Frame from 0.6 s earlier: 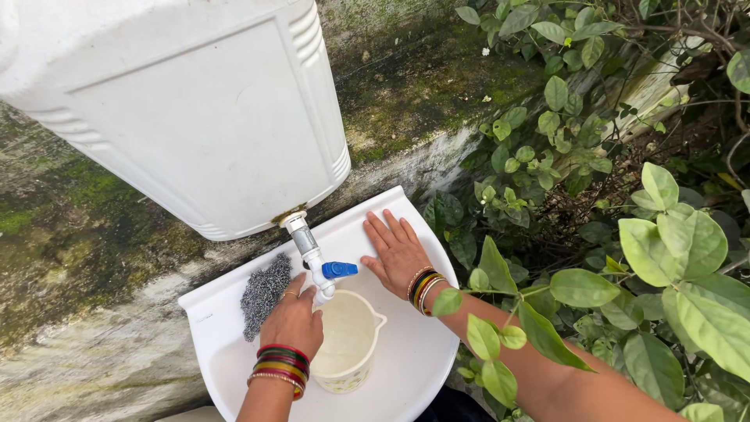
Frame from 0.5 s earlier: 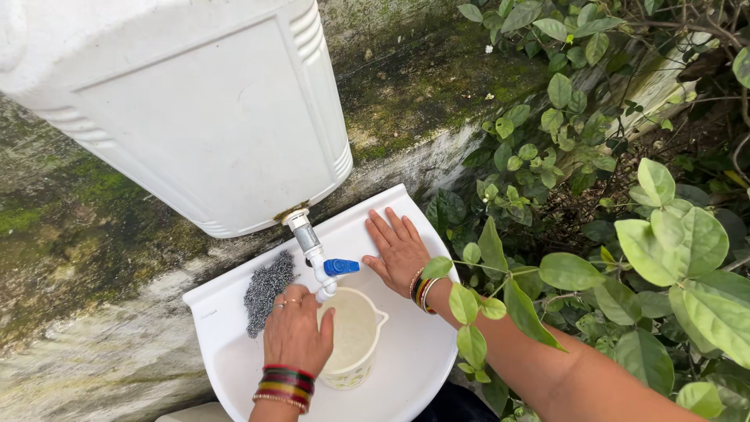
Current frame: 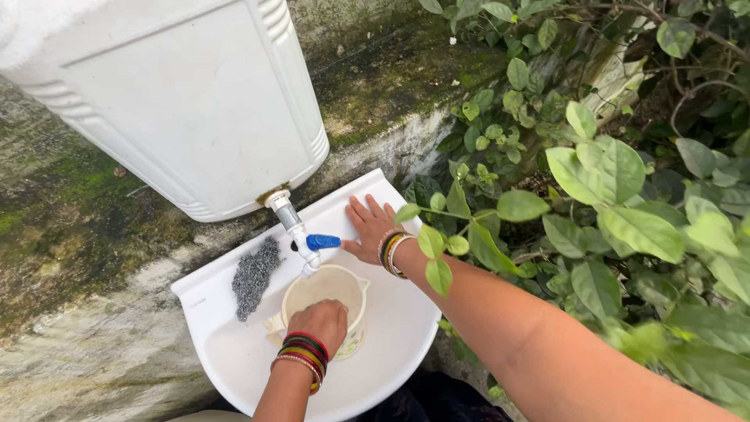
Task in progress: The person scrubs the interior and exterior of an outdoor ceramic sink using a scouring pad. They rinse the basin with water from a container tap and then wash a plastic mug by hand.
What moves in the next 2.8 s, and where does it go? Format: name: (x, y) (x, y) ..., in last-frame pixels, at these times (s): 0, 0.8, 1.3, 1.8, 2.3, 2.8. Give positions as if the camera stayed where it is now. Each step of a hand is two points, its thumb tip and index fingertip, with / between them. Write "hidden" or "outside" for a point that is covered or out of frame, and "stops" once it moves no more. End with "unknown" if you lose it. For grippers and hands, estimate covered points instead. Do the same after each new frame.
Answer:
left hand: (345, 306)/(338, 316) (342, 338)/(335, 336) stops
right hand: (347, 241)/(354, 208) (328, 320)/(329, 305) (334, 324)/(337, 311) (336, 321)/(340, 311) (334, 320)/(340, 311) (331, 317)/(338, 311)

